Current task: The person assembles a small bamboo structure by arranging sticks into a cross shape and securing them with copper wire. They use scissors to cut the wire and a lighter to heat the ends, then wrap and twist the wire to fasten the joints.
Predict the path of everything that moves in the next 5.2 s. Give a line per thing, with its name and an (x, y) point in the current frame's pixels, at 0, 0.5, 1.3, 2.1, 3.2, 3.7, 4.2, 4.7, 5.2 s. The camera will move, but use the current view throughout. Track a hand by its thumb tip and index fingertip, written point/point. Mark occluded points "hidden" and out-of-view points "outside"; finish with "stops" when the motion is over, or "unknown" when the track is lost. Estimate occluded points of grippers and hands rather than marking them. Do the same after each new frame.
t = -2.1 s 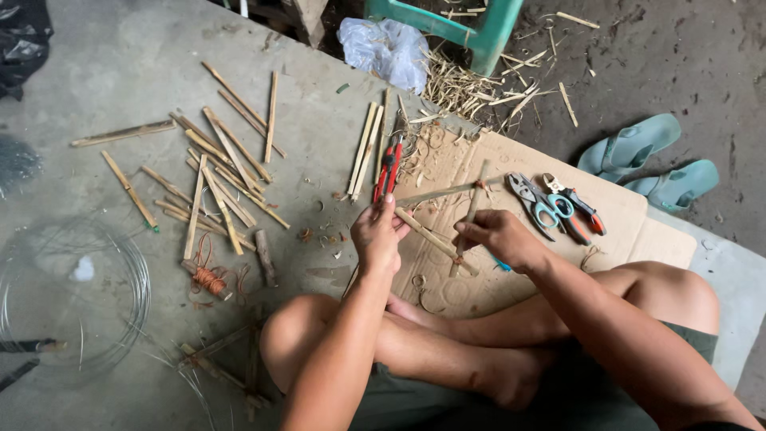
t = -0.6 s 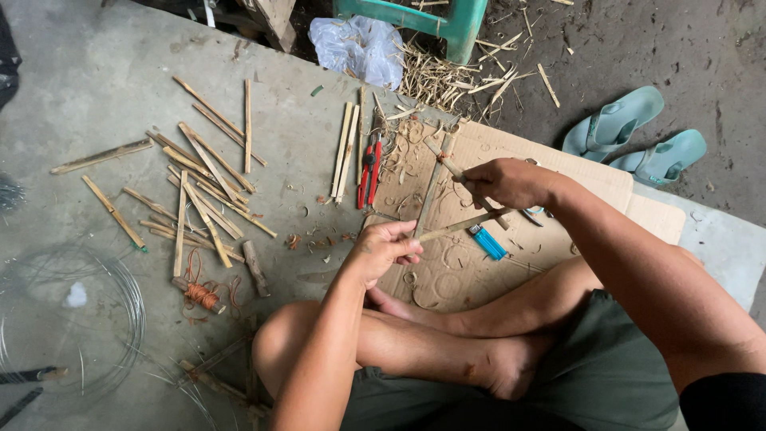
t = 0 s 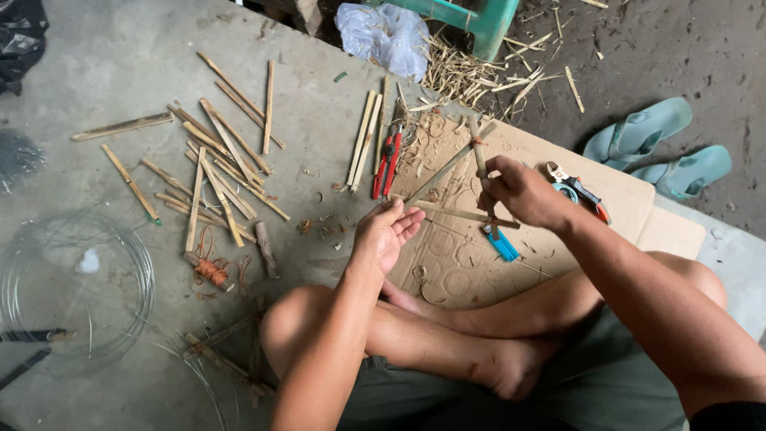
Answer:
triangular bamboo stick frame: (461, 189) (447, 204) (423, 223) (426, 222) (439, 227) (433, 212) (154, 391) outside (233, 429)
spool of copper-colored wire: (211, 272) (211, 272) (211, 272) (211, 272) (211, 272) (211, 272) (211, 272) (222, 279) (272, 89)
left hand: (399, 201)/(403, 203) (389, 190)/(396, 187) (400, 182)/(388, 173) (419, 182)/(413, 181) (440, 196)/(445, 194) (417, 167)/(410, 179) (97, 370)/(95, 372) outside (195, 406)/(205, 406)
right hand: (483, 181)/(480, 182) (468, 202)/(464, 202) (432, 230)/(427, 231) (452, 220)/(454, 230) (449, 197)/(443, 204) (435, 186)/(418, 187) (313, 233)/(304, 222) (235, 295)/(224, 264) (298, 71)/(258, 71)

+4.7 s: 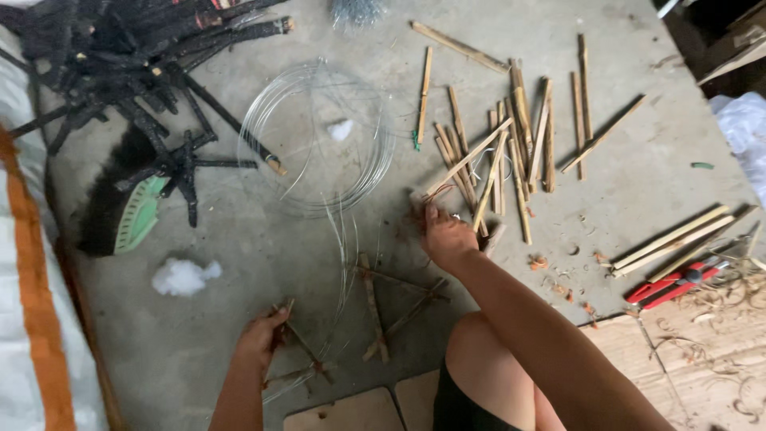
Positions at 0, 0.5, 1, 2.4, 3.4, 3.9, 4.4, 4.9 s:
triangular bamboo stick frame: (293, 353) (312, 319) (546, 185) outside outside outside outside outside
spool of copper-colored wire: (423, 213) outside outside outside outside outside stops
left hand: (285, 308)/(290, 312) (304, 276)/(307, 281) (525, 109)/(530, 85) outside outside outside outside outside
right hand: (420, 235)/(431, 201) outside outside outside outside outside outside outside

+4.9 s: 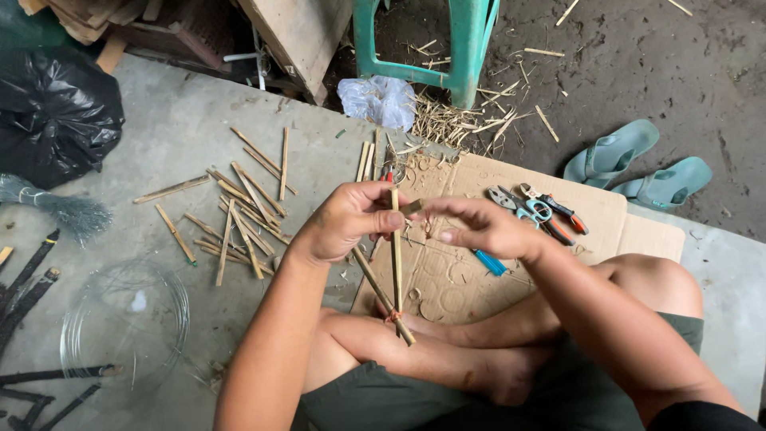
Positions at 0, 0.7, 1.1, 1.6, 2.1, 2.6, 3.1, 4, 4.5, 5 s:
triangular bamboo stick frame: (389, 263) (338, 249) stops
scissors with light blue handles: (530, 210) (530, 210) (530, 210) (530, 210) (530, 210) (530, 210) (516, 202) (484, 244) (441, 268) (461, 251)
left hand: (400, 219)/(409, 207) (381, 234)/(369, 210) (467, 233)/(467, 238) (422, 237)/(427, 235) (416, 240)/(427, 239) (410, 265)/(413, 238) (398, 269)/(397, 235) (394, 251)/(377, 211) (402, 252)/(385, 211) (404, 258)/(383, 212)
right hand: (450, 236)/(431, 215) (472, 214)/(466, 198) (470, 214)/(468, 186) (510, 181)/(503, 169) (491, 197)/(487, 186) (454, 229)/(447, 224) (521, 202)/(516, 195) (497, 257)/(465, 255) (439, 278)/(409, 296) (447, 270)/(432, 263)

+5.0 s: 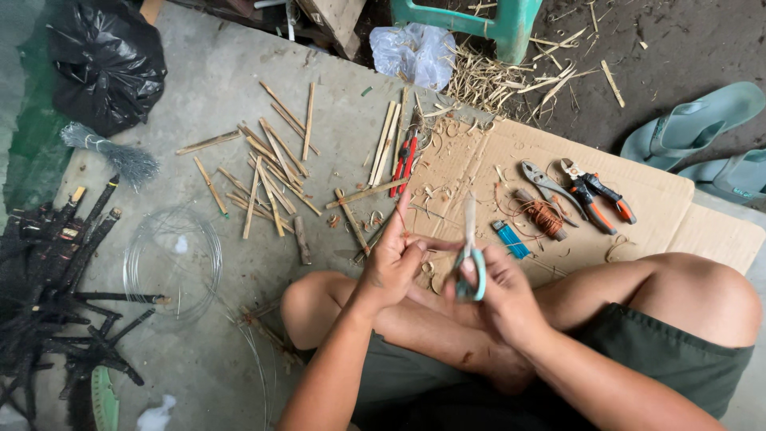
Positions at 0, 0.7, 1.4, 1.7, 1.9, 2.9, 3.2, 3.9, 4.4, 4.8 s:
scissors with light blue handles: (469, 257) (524, 199) (605, 167) (574, 184) (582, 199) (555, 229) stops
cut piece of copper-colored wire: hidden (473, 249) (487, 260) (475, 261) (469, 259) (471, 295) (472, 283) (474, 299) (498, 265) (511, 259)
left hand: (423, 243)/(407, 191) (443, 258)/(442, 269) (453, 266)/(443, 291) (421, 251)/(424, 265) (432, 260)/(438, 265) (460, 291)/(449, 311) (457, 275)/(447, 299) (467, 292)/(455, 316) (413, 252)/(405, 272) (473, 276)/(468, 277)
right hand: (465, 265)/(451, 254) (533, 195)/(499, 196) (619, 165)/(587, 163) (569, 193)/(578, 178) (584, 208)/(589, 210) (497, 295)/(519, 313) (496, 269)/(513, 292) (476, 312)/(481, 311) (607, 285)/(604, 280) unknown

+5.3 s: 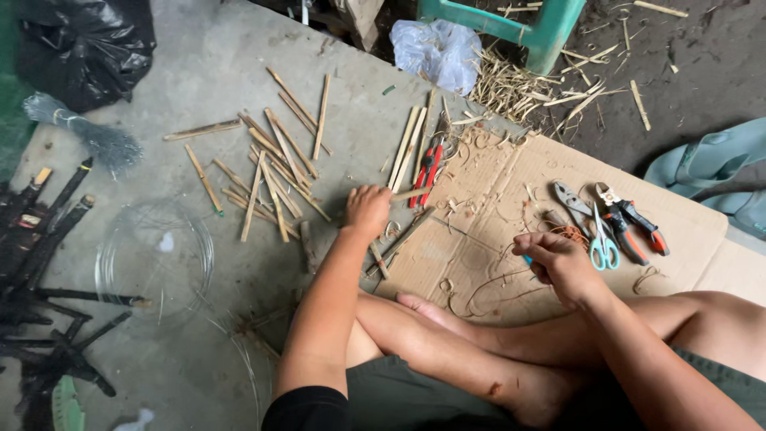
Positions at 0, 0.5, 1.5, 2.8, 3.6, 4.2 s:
triangular bamboo stick frame: (393, 224) (445, 250) (478, 273) (470, 279) (469, 280) (457, 295)
cut piece of copper-colored wire: (497, 278) (500, 258) (486, 269) (479, 276) (482, 267) (498, 263)
left hand: (387, 204)/(389, 195) (417, 224)/(415, 222) (453, 250)/(465, 233) (459, 252)/(469, 234) (490, 240)/(483, 239) (502, 259)/(485, 256)
right hand: (521, 237)/(515, 240) (515, 227)/(497, 222) (498, 257)/(478, 237) (494, 261)/(479, 253) (489, 261)/(483, 252) (498, 245)/(509, 248)

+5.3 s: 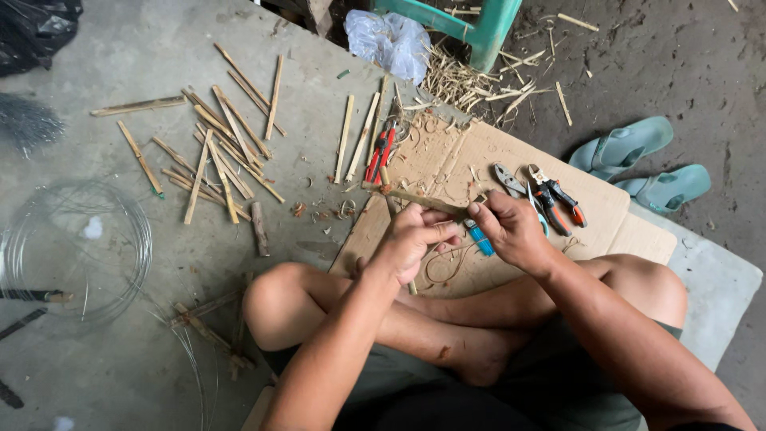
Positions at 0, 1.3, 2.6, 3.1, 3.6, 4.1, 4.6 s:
triangular bamboo stick frame: (413, 215) (361, 202) (366, 195) stops
scissors with light blue handles: (535, 210) (535, 210) (539, 212) (475, 260) (471, 235) (477, 241) (479, 246)
cut piece of copper-colored wire: (452, 245) (454, 171) (415, 218) (411, 214) (420, 212) (420, 206) (420, 201)
left hand: (450, 226)/(448, 209) (384, 216)/(370, 202) (333, 165)/(350, 157) (321, 150)/(342, 138) (284, 180)/(296, 179) (427, 204)/(438, 166) (442, 189)/(434, 180)
right hand: (473, 210)/(492, 226) (573, 111)/(563, 98) (540, 231)/(551, 221) (490, 252)/(460, 257) (475, 234)/(450, 231) (468, 247)/(456, 233) (477, 245)/(458, 238)

